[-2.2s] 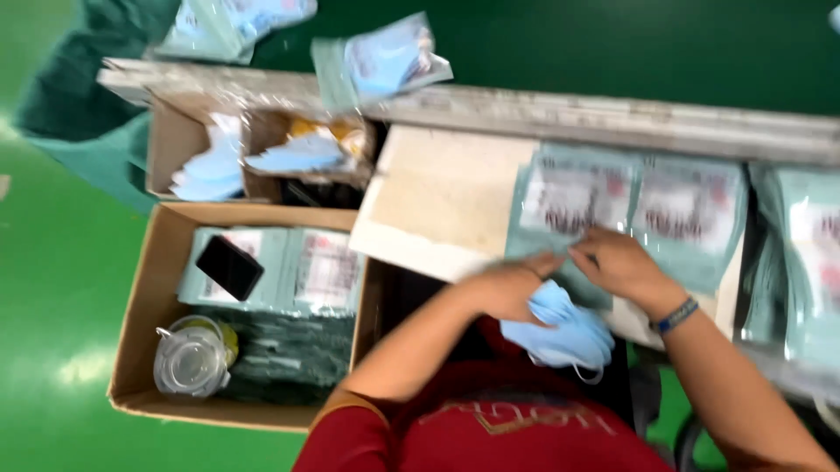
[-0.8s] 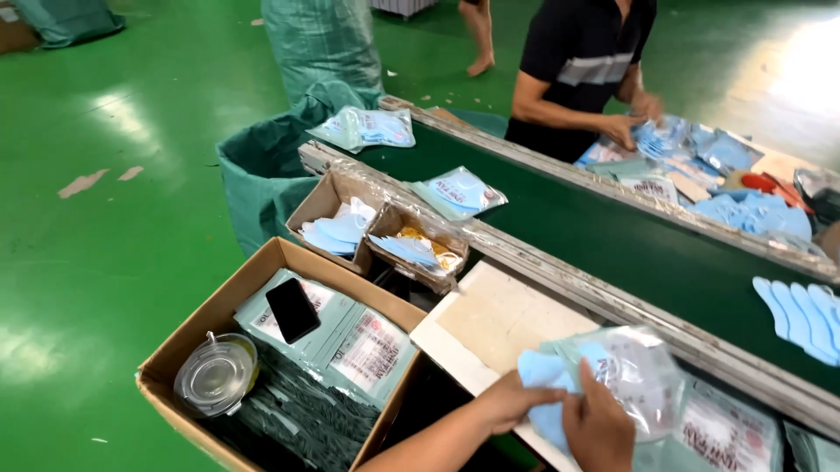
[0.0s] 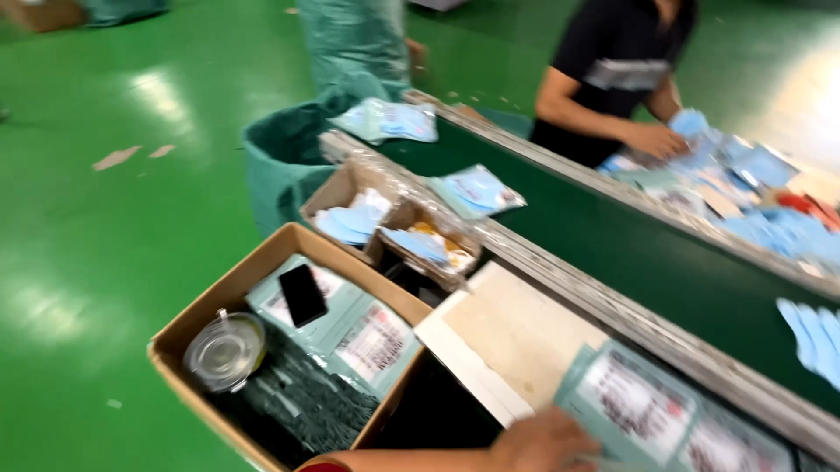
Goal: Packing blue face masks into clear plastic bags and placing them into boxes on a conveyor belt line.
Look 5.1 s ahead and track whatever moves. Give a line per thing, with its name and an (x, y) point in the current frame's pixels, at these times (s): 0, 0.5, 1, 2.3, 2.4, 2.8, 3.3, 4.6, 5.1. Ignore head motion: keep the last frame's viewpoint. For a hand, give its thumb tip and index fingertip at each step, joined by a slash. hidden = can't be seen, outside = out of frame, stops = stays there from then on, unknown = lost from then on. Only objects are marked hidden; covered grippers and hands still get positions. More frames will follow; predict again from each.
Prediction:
stack of blue face masks: outside outside (597, 202) (515, 198) stops
clear printed plastic bag: outside outside (581, 207) (498, 194) stops
stack of blue face masks: (812, 338) (812, 338) (812, 338) (682, 302) (655, 316) (575, 356) (576, 374) outside outside
left hand: (585, 466)/(591, 443) outside/(586, 471) (538, 235)/(530, 219) (646, 315)/(649, 283) (628, 335)/(635, 308) (542, 359)/(539, 339) (555, 402)/(563, 384) (505, 465)/(522, 432) outside

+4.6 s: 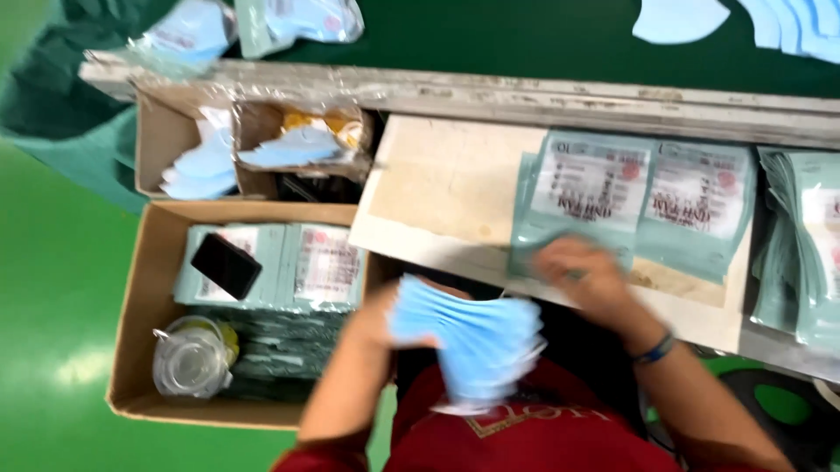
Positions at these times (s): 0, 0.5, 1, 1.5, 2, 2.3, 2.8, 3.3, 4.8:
stack of blue face masks: (472, 341) (557, 321) (558, 318) (541, 266) (511, 257) (525, 362) (548, 347) (529, 343) hidden
clear printed plastic bag: (584, 203) (584, 203) (584, 203) (590, 219) (524, 260) (522, 362) (551, 337) (538, 327) (270, 8)
pile of empty printed bags: (696, 207) (696, 207) (696, 207) (696, 207) (696, 207) (696, 207) (696, 207) (696, 207) (586, 223)
left hand: (471, 315)/(474, 274) (537, 321)/(528, 301) (533, 316)/(538, 297) (525, 268)/(532, 245) (487, 287)/(503, 275) (534, 376)/(535, 356) (539, 321)/(533, 277) (516, 295)/(520, 283) (545, 219)/(533, 183)
right hand: (546, 281)/(537, 261) (584, 246)/(590, 243) (578, 244)/(576, 226) (576, 219)/(564, 216) (492, 309)/(488, 261) (521, 366)/(511, 321) (560, 313)/(566, 300) (604, 286)/(605, 283) (677, 241)/(670, 230)

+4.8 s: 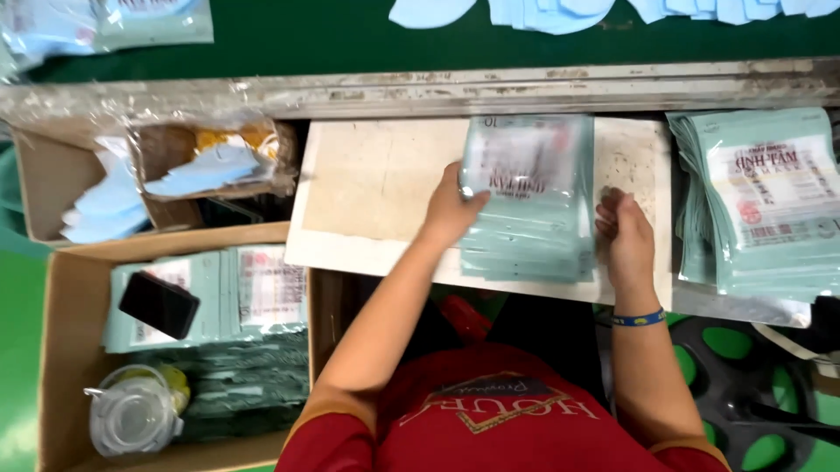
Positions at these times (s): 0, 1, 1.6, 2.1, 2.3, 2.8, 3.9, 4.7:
pile of empty printed bags: (528, 199) (539, 187) stops
stack of blue face masks: hidden hidden outside (501, 5) (445, 109) (414, 194) (456, 198) (531, 275)
left hand: (488, 198)/(473, 163) (562, 239)/(523, 193) outside (497, 12)/outside (435, 137)/(432, 94) (412, 224)/(395, 178) (425, 265)/(413, 192) (527, 270)/(540, 240)
right hand: (615, 204)/(608, 193) (772, 235)/(836, 195) (580, 11)/outside outside/(559, 4) (521, 145)/(485, 105) (437, 241)/(435, 188) (444, 237)/(440, 211) (548, 194)/(547, 183)

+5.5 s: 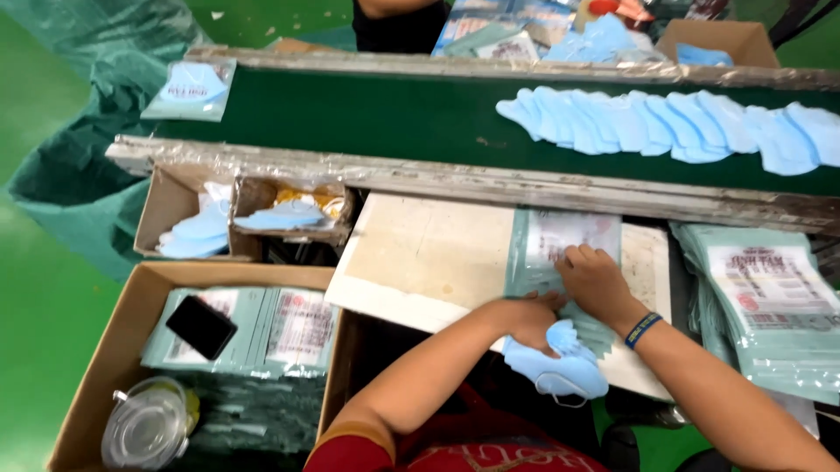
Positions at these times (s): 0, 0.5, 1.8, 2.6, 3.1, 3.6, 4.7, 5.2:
stack of blue face masks: (556, 363) (531, 294) (539, 375) (554, 354) (233, 102) stops
clear printed plastic bag: (568, 262) (561, 268) (532, 351) (557, 339) (238, 109) stops
stack of blue face masks: (558, 118) (558, 118) (558, 118) (558, 118) (558, 118) (611, 121) (452, 297) (473, 300)
left hand: (555, 361)/(566, 339) (520, 294)/(523, 280) (515, 340)/(510, 310) (520, 325)/(500, 326) (429, 155)/(413, 140) (598, 127)/(556, 105) (446, 314)/(429, 267) (457, 349)/(450, 278)
right hand: (565, 273)/(560, 263) (581, 274)/(565, 266) (552, 343)/(554, 339) (597, 311)/(594, 305) (618, 146)/(641, 132) (596, 153)/(606, 144) (463, 305)/(467, 278) (476, 320)/(467, 301)

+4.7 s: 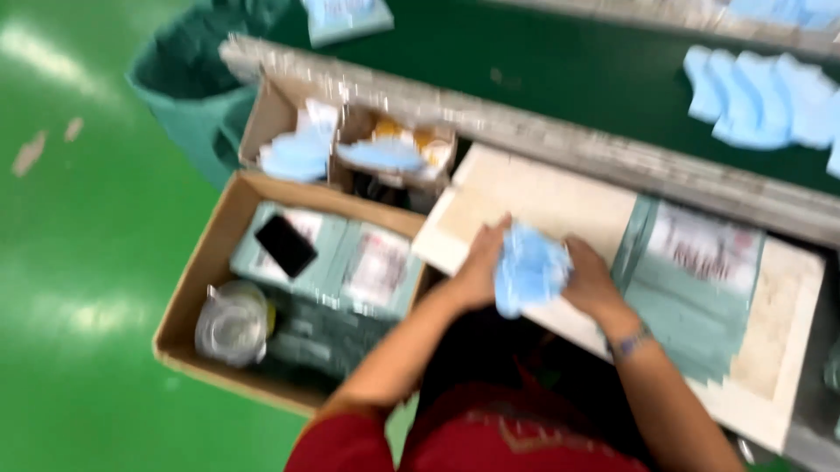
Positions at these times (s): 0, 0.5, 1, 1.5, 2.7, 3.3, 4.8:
stack of blue face masks: (530, 269) (567, 287) (609, 352) (631, 372) (628, 266) (611, 415) (664, 385)
clear printed plastic bag: (696, 269) (696, 269) (696, 269) (696, 269) (644, 268) (615, 408) (674, 377)
left hand: (520, 286)/(514, 233) (540, 336)/(549, 258) (590, 345)/(626, 299) (631, 368)/(643, 340) (597, 285)/(618, 270) (578, 417)/(587, 408) (638, 368)/(608, 354)
right hand: (541, 281)/(552, 253) (565, 308)/(558, 284) (695, 310)/(691, 298) (682, 300)/(691, 295) (602, 313)/(629, 271) (606, 398)/(601, 365) (725, 353)/(720, 347)

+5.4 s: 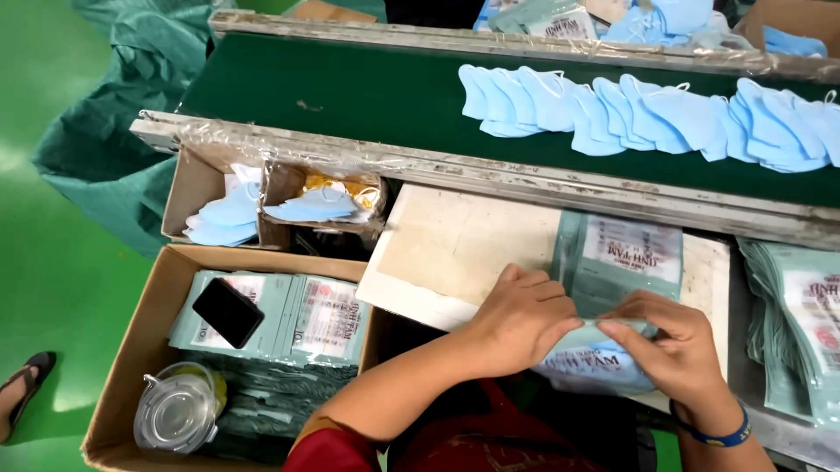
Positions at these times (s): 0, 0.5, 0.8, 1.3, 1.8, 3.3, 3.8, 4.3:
stack of blue face masks: (593, 362) (443, 130) (315, 74) stops
clear printed plastic bag: (597, 354) (426, 123) (312, 82) stops
stack of blue face masks: (516, 101) (516, 101) (516, 101) (533, 94) (473, 196) (466, 299) (521, 299) (472, 291)
left hand: (574, 328)/(564, 325) (387, 138)/(388, 142) (457, 118)/(432, 102) (522, 105)/(483, 89) (460, 216)/(465, 179) (452, 296)/(457, 268) (484, 354)/(491, 312) (462, 315)/(472, 296)
right hand: (606, 328)/(607, 321) (614, 160)/(617, 152) (560, 132)/(579, 129) (516, 141)/(523, 118) (555, 194)/(545, 179) (480, 300)/(479, 267) (496, 327)/(490, 312) (604, 315)/(601, 303)

